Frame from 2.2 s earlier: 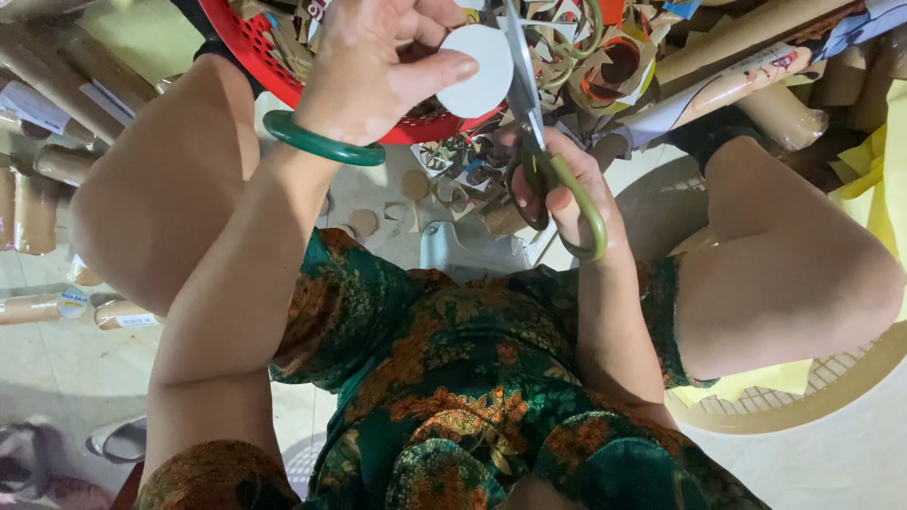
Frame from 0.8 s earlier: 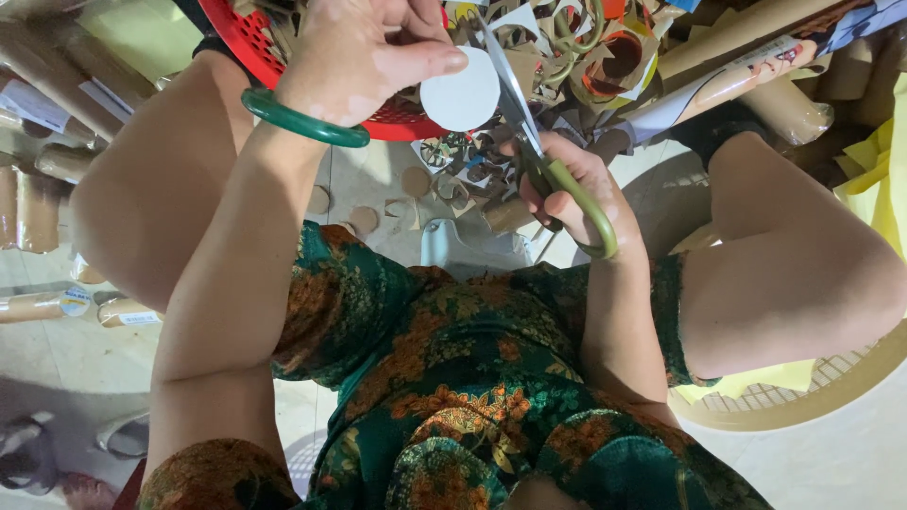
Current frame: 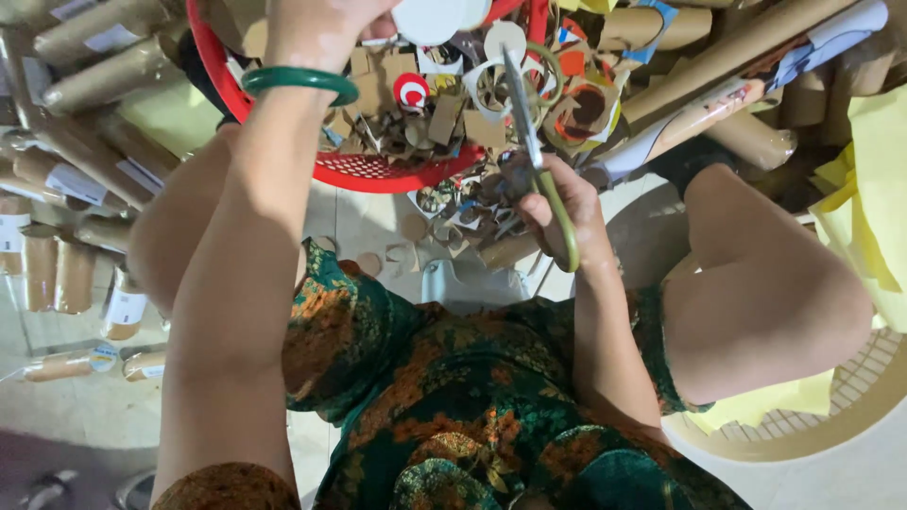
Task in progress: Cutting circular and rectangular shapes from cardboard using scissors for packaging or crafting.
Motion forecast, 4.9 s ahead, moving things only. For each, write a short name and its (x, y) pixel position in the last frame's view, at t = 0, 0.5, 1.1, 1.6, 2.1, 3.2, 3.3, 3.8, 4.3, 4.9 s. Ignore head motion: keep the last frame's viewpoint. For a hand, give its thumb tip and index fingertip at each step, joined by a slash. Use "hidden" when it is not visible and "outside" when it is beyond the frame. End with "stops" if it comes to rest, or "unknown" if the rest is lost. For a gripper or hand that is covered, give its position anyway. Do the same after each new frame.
green-handled scissors: (536, 159) (587, 138) (576, 141) (534, 160) (530, 167) (518, 167) (517, 165) (514, 167) stops
brown cardboard piece: hidden hidden (472, 99) (488, 99) (473, 109) (468, 118) (469, 120) (454, 109) (450, 114) (447, 117)
right hand: (527, 198)/(518, 172) (580, 174)/(562, 127) (563, 187)/(550, 127) (534, 223)/(519, 136) (538, 223)/(506, 158) (542, 232)/(496, 162) (541, 234)/(498, 159) (542, 233)/(489, 165) (538, 222)/(491, 168) (533, 225)/(485, 171)

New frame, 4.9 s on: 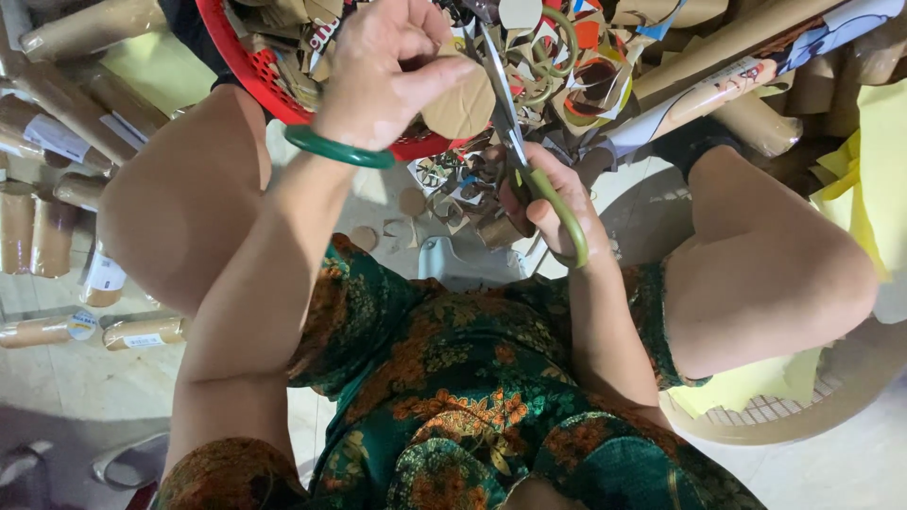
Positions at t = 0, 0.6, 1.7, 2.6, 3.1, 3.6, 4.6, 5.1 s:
green-handled scissors: (519, 153) (521, 156) (525, 158) (522, 156) (526, 161) (579, 152) (608, 139) (587, 151)
left hand: (465, 66)/(440, 37) (479, 101)/(478, 71) (465, 102)/(470, 77) (460, 81)/(452, 71) (452, 84)/(449, 74) outside (498, 105)/(495, 64) (514, 48)/(523, 8)
right hand: (543, 214)/(493, 156) (545, 209)/(492, 154) (547, 210)/(497, 159) (540, 212)/(498, 157) (525, 214)/(509, 160) (575, 197)/(560, 135) (592, 170)/(586, 124) (590, 217)/(557, 118)

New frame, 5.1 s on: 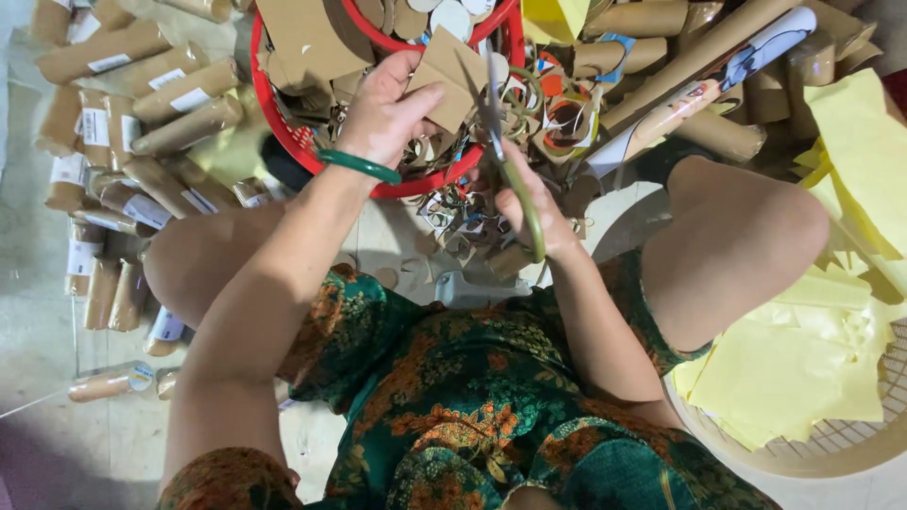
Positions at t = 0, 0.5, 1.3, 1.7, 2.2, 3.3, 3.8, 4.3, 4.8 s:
green-handled scissors: (500, 153) (501, 148) (478, 171) (471, 174) (468, 172) (462, 167) (475, 173) (460, 155) (458, 162)
brown cardboard piece: (448, 79) (456, 91) (426, 126) (414, 139) (415, 133) (401, 130) (412, 119) (414, 112) (413, 124)
left hand: (439, 88)/(442, 61) (451, 101)/(455, 80) (414, 130)/(424, 106) (403, 134)/(419, 122) (410, 128)/(409, 109) (408, 114)/(390, 93) (416, 108)/(425, 93) (423, 117)/(431, 109) (418, 133)/(397, 123)
right hand: (501, 199)/(482, 135) (493, 186)/(482, 143) (492, 210)/(463, 173) (478, 211)/(459, 179) (481, 211)/(453, 178) (476, 209)/(449, 184) (486, 215)/(461, 179) (467, 196)/(442, 163) (470, 208)/(442, 171)

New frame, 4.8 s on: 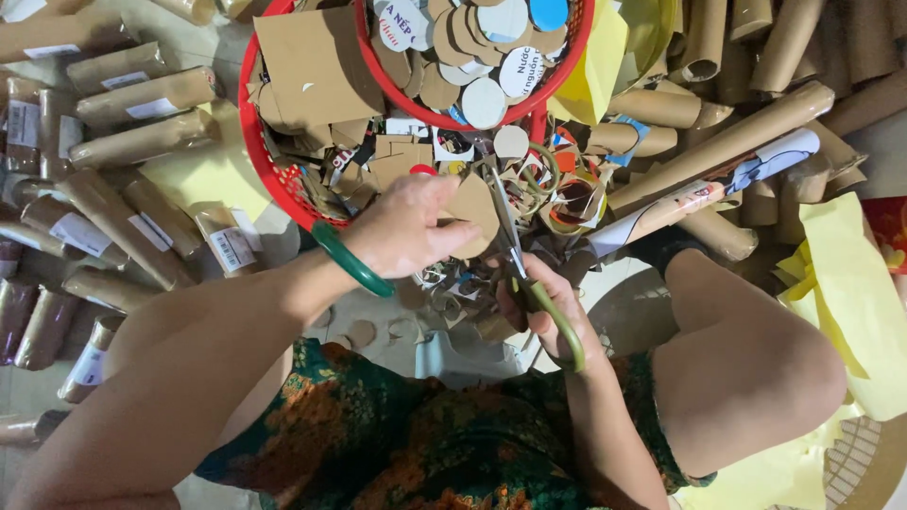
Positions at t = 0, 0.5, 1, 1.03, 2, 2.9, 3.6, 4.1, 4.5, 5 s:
green-handled scissors: (520, 269) (523, 263) (528, 272) (528, 272) (523, 277) (525, 274) (541, 248) (543, 248) stops
brown cardboard piece: (466, 215) (477, 211) (474, 217) (475, 217) (472, 238) (463, 231) hidden hidden hidden hidden
left hand: (473, 227)/(448, 210) (489, 220)/(491, 215) (486, 226)/(490, 222) (486, 227)/(490, 222) (476, 253)/(474, 245) (460, 244)/(453, 244) (423, 128)/(411, 92) (387, 173)/(391, 153) (419, 175)/(403, 178) (438, 200)/(431, 176)
right hand: (545, 331)/(491, 266) (548, 320)/(497, 264) (547, 319)/(498, 269) (547, 320)/(498, 269) (549, 337)/(494, 264) (536, 323)/(498, 276) (538, 285)/(518, 252) (535, 281)/(521, 249) (540, 278)/(523, 246) (560, 294)/(526, 240)

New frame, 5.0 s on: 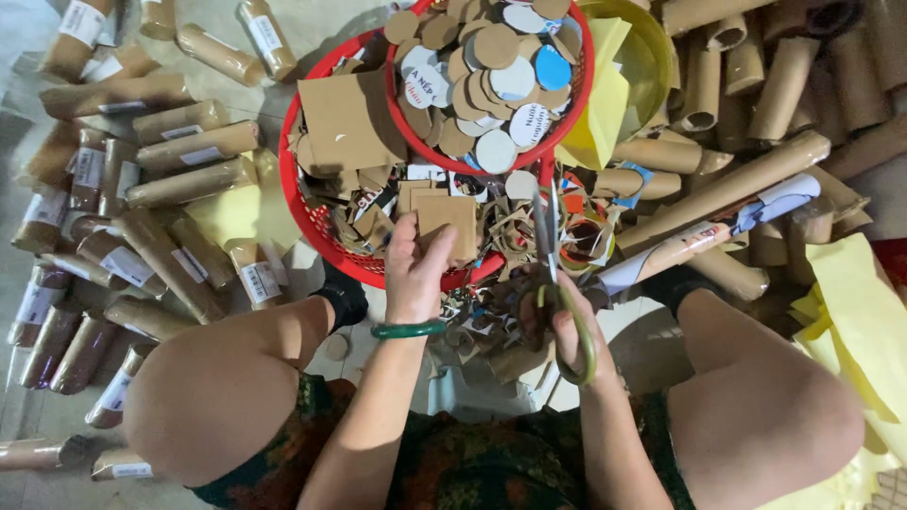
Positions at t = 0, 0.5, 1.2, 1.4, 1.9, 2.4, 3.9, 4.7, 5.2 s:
green-handled scissors: (553, 275) (530, 286) (534, 290) (534, 292) (543, 290) (535, 302) (524, 291) (533, 297) (523, 304)
brown cardboard piece: (446, 227) (486, 244) (492, 255) (488, 251) (492, 254) (481, 254) (479, 252) (486, 250) (473, 267)
left hand: (451, 231)/(445, 209) (495, 252)/(492, 225) (500, 264)/(498, 235) (496, 260)/(490, 226) (489, 259)/(491, 229) (474, 251)/(465, 219) (480, 240)/(463, 209) (490, 256)/(489, 234) (482, 271)/(483, 253)
right hand: (563, 316)/(532, 269) (537, 340)/(510, 272) (546, 342)/(511, 292) (543, 338)/(516, 289) (569, 338)/(520, 279) (547, 346)/(516, 299) (525, 337)/(506, 292) (551, 338)/(509, 296) (541, 348)/(500, 304)

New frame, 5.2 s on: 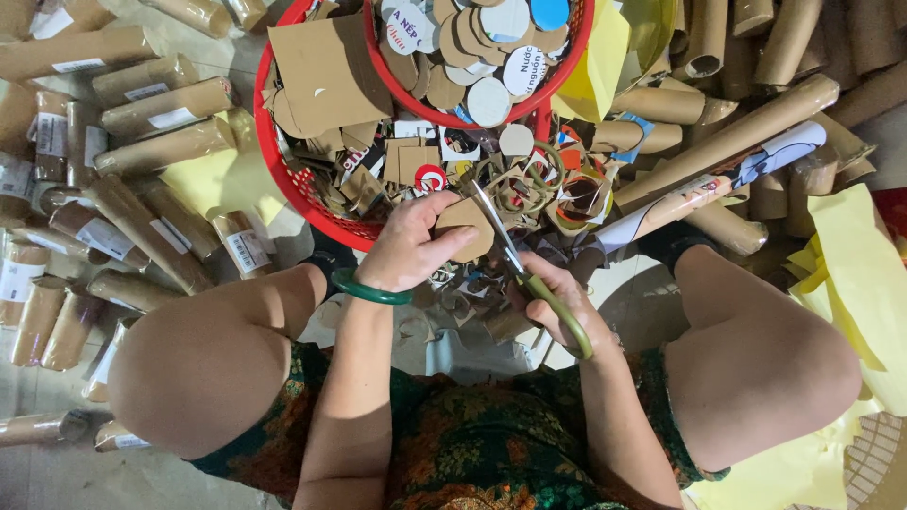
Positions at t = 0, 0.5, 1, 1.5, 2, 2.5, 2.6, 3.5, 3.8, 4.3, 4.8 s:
green-handled scissors: (517, 266) (522, 258) (524, 262) (528, 260) (529, 253) (556, 230) (556, 227) (533, 227) (536, 233) (548, 234) (514, 226)
brown cardboard piece: (463, 229) (478, 217) (473, 222) (474, 221) (482, 224) (491, 74) (499, 5) hidden hidden hidden hidden
brown cardboard piece: (418, 162) (418, 162) (418, 162) (418, 162) (418, 162) (417, 160) (417, 160) (415, 159) (440, 167) (481, 167) (447, 181)
left hand: (474, 233)/(474, 213) (488, 221)/(490, 206) (484, 222)/(481, 204) (483, 226)/(479, 208) (480, 222)/(485, 205) (474, 80)/(475, 82) (475, 17)/(479, 19) (436, 186)/(430, 167) (427, 147)/(427, 142) (474, 157)/(454, 111) (455, 182)/(447, 140)
right hand: (537, 312)/(494, 267) (541, 310)/(505, 250) (545, 308)/(496, 260) (547, 304)/(503, 267) (539, 293)/(516, 252) (552, 257)/(538, 243) (550, 253)/(540, 239) (521, 249)/(519, 228) (520, 261)/(524, 227) (557, 305)/(541, 197) (516, 292)/(500, 220)

